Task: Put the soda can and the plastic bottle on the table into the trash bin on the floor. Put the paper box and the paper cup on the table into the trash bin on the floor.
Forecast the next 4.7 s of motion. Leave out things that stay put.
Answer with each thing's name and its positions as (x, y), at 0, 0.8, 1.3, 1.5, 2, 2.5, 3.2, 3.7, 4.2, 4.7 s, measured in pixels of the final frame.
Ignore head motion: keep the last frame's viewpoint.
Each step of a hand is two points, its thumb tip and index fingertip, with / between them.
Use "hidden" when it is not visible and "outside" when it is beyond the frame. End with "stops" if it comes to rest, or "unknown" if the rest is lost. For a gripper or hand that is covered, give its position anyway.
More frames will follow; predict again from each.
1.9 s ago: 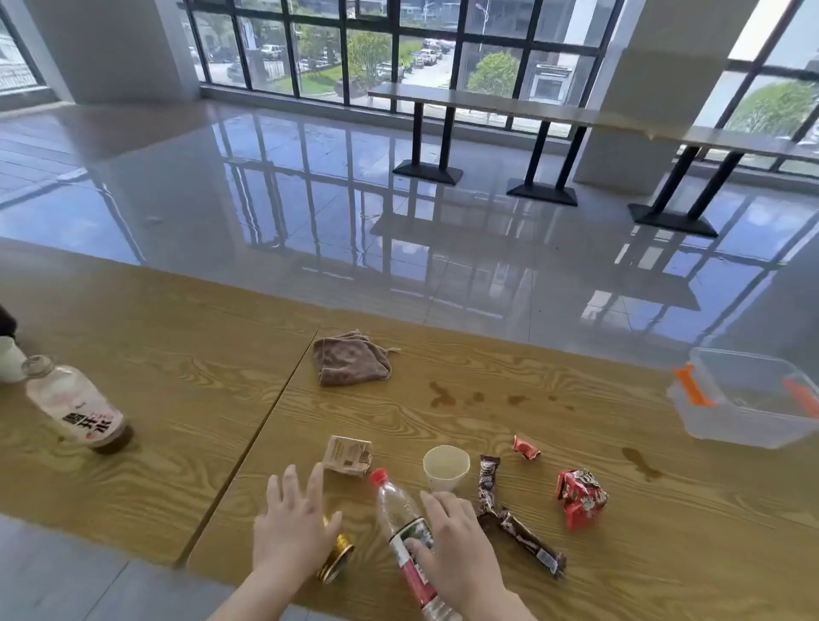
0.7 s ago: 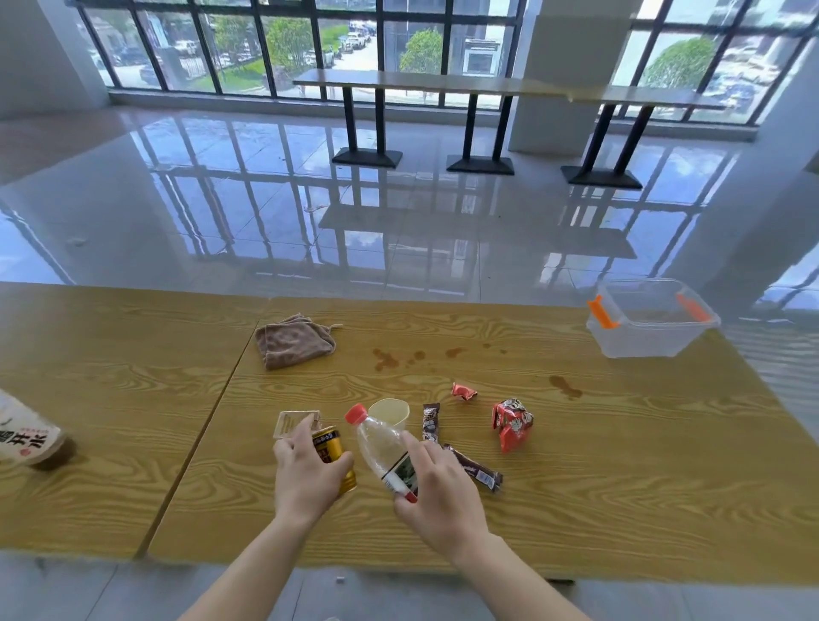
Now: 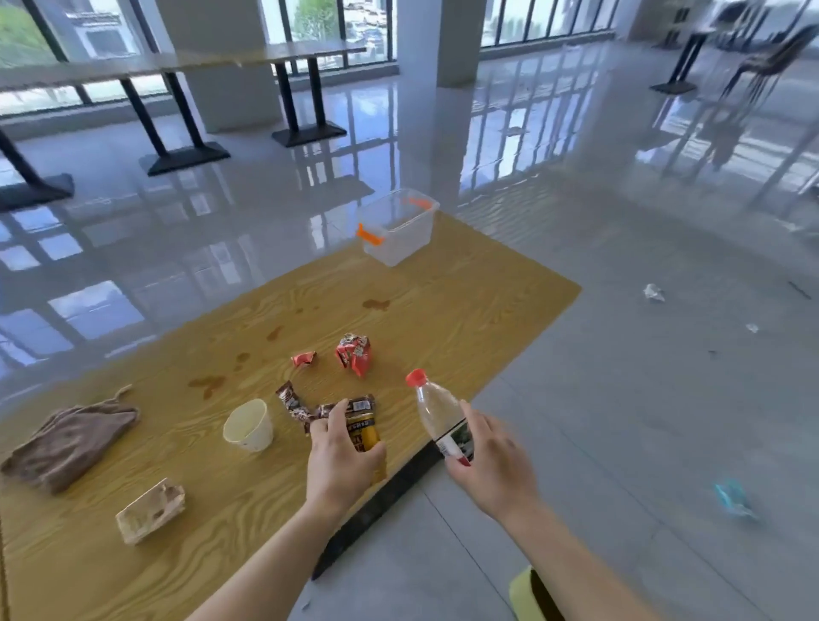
yellow and black soda can: (363, 442) (569, 565) (547, 598) (549, 604) (547, 609) (540, 594) stops
clear plastic bottle with red cap: (449, 429) (654, 589) outside outside outside stops
left hand: (383, 438)/(343, 398) (619, 571)/(581, 513) (581, 600)/(556, 559) (577, 604)/(560, 558) (566, 613)/(561, 576) (579, 599)/(583, 567) (591, 528)/(587, 479) (478, 475)/(464, 421) (311, 453)/(288, 405) (207, 485)/(172, 442)
right hand: (447, 456)/(461, 400) (663, 602)/(685, 566) outside outside outside (600, 620)/(609, 610) (627, 549)/(628, 531) (525, 467)/(526, 431) (367, 420)/(370, 384) (263, 427)/(253, 391)

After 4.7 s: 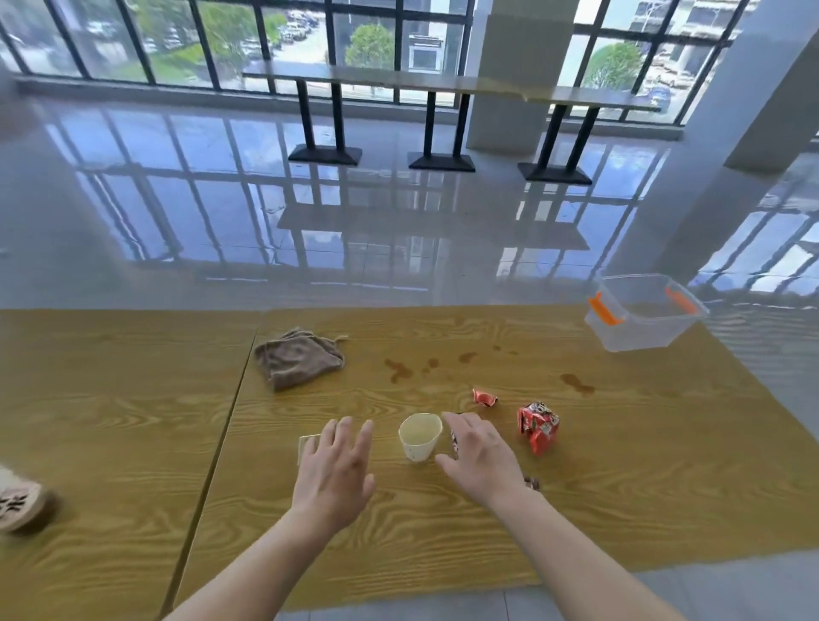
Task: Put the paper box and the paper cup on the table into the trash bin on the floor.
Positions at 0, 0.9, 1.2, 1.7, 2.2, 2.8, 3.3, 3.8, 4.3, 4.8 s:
small beige paper box: (308, 448) (346, 445) (380, 436) (494, 515) outside outside outside outside outside outside
white paper cup: (420, 437) (409, 445) (429, 448) (557, 560) outside outside outside outside outside outside
left hand: (373, 470)/(366, 416) (333, 456)/(355, 430) (363, 449)/(390, 420) (483, 532)/(518, 499) outside outside outside outside outside outside
right hand: (438, 453)/(443, 412) (412, 444)/(400, 417) (424, 449)/(426, 413) (555, 565)/(571, 524) outside outside outside outside outside outside

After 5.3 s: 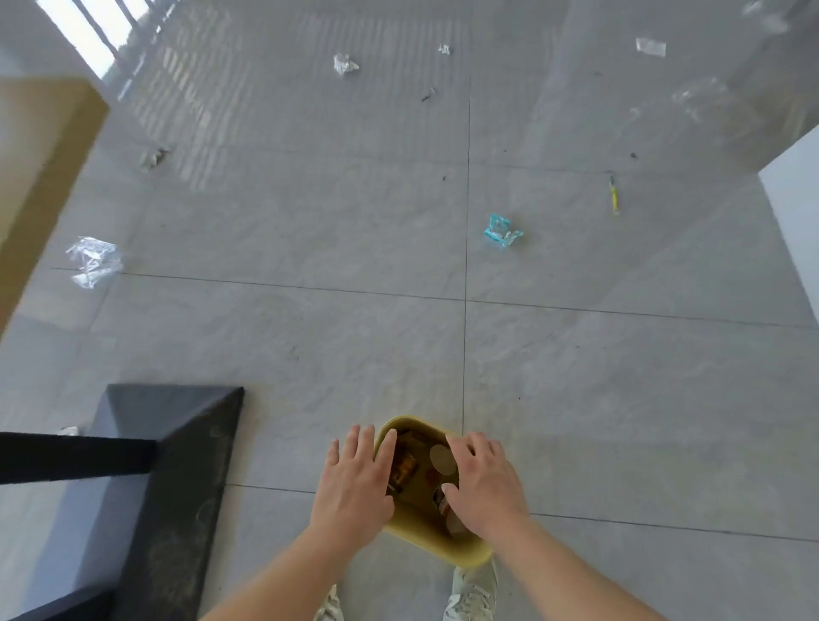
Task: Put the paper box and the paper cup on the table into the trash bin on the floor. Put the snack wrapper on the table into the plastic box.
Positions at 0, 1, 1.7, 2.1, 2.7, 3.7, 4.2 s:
left hand: (390, 487)/(391, 424) (68, 546)/outside unknown
right hand: (444, 477)/(450, 432) (338, 397)/(321, 285) outside outside outside outside outside

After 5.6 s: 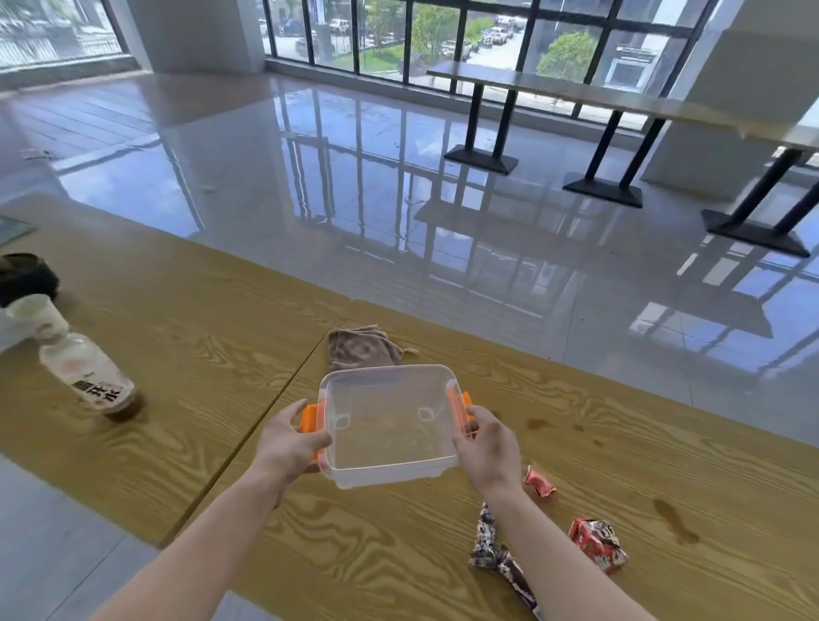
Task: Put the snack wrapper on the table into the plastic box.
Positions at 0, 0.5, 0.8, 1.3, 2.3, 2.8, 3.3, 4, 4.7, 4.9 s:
clear plastic box with orange latches: (388, 425) (378, 439) (375, 440) (380, 446) stops
dark patterned snack wrapper: (485, 536) (485, 536) (485, 536) (485, 536) (492, 500) (506, 506) (512, 477) (365, 425) (371, 468) (371, 468)
large crumpled red snack wrapper: (598, 542) (598, 542) (598, 542) (598, 542) (584, 544) (583, 541) (571, 500) (431, 434) (403, 443) (407, 451)
left hand: (331, 440)/(304, 400) (321, 452)/(297, 413) (318, 446)/(300, 412) (342, 439)/(312, 400) (515, 535)/(503, 487) (501, 517)/(511, 487) (518, 492)/(522, 466) (364, 444)/(374, 419) (354, 442)/(366, 419) (368, 441)/(375, 415)
right hand: (459, 425)/(460, 420) (443, 449)/(448, 435) (443, 456)/(448, 439) (445, 447)/(458, 428) (573, 540)/(586, 503) (577, 537)/(587, 504) (565, 500)/(575, 463) (421, 441)/(426, 395) (401, 431)/(397, 400) (416, 428)/(410, 399)

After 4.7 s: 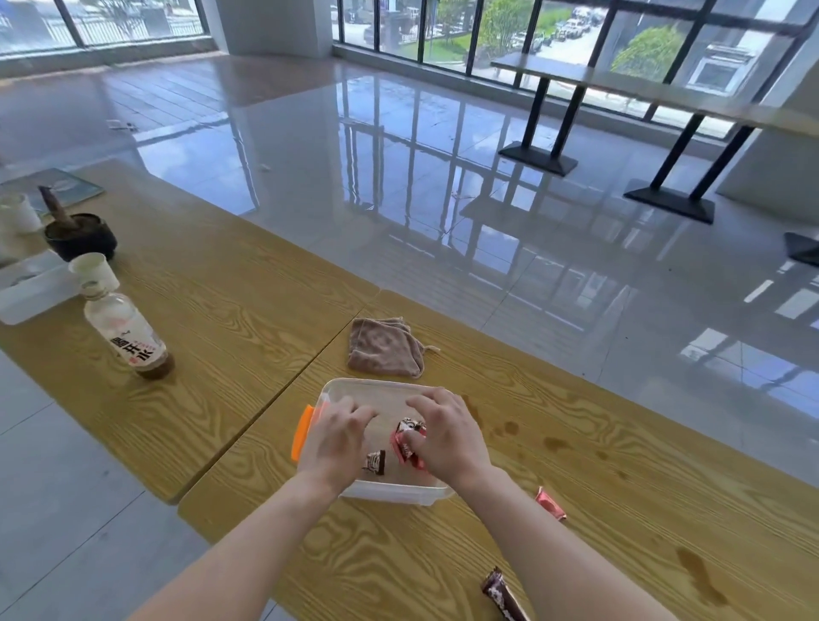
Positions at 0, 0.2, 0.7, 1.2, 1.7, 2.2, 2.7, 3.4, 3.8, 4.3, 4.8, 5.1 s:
brown chocolate bar wrapper: (505, 599) (505, 599) (505, 599) (505, 599) (513, 604) (505, 576) (509, 520) (380, 440) (369, 443) (359, 453) stops
small red candy wrapper: (550, 505) (550, 505) (550, 505) (550, 505) (531, 508) (558, 514) (574, 476) (446, 423) (417, 440) hidden hidden hidden
left hand: (359, 433)/(374, 411) (372, 434)/(383, 408) (461, 467)/(474, 440) (512, 608)/(530, 580) (519, 605)/(521, 578) (508, 582)/(509, 560) (509, 532)/(510, 506) (376, 455)/(379, 440) (363, 453)/(363, 439) (355, 464)/(358, 432) (323, 428)/(311, 390) (323, 416)/(327, 411)
right hand: (407, 429)/(408, 397) (422, 428)/(420, 398) (496, 447)/(498, 417) (542, 525)/(538, 483) (533, 527)/(526, 501) (545, 525)/(549, 508) (563, 488)/(565, 467) (440, 438)/(436, 416) (412, 451)/(407, 431) (427, 444)/(417, 428) (437, 432)/(461, 391) (439, 432)/(455, 393)

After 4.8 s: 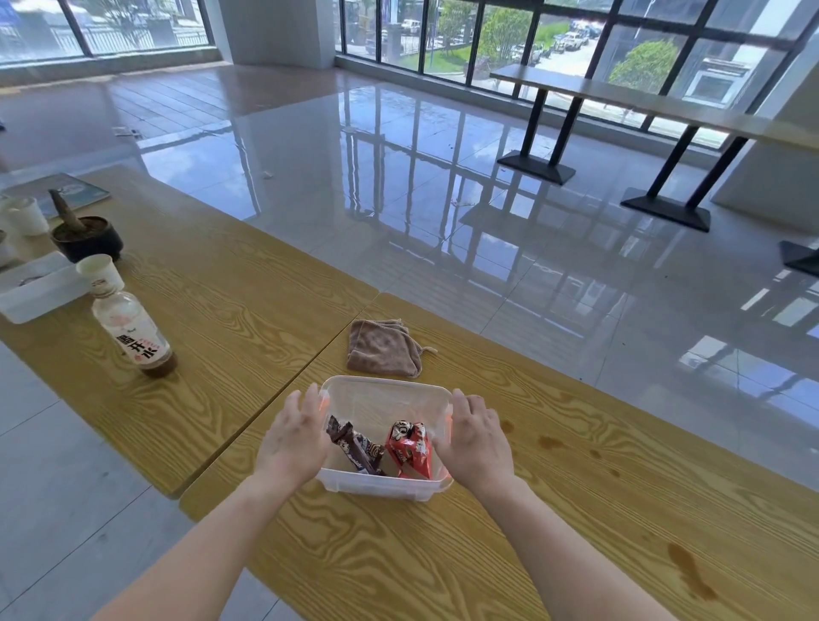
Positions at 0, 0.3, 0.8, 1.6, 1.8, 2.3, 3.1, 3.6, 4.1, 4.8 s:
clear plastic box with orange latches: (381, 437) (382, 435) (418, 427) (606, 493) (679, 528) outside outside outside outside outside
left hand: (323, 423)/(311, 387) (323, 412)/(327, 407) (355, 401)/(360, 394) (529, 432)/(535, 429) (594, 460)/(601, 450) (751, 504)/(753, 493) (804, 487)/(813, 478) (817, 480)/(807, 444) (804, 473)/(783, 424) (574, 438)/(561, 385)
right hand: (433, 429)/(457, 389) (435, 429)/(451, 391) (479, 424)/(489, 388) (686, 524)/(717, 482) (801, 556)/(799, 526) outside outside outside outside (664, 447)/(674, 407)

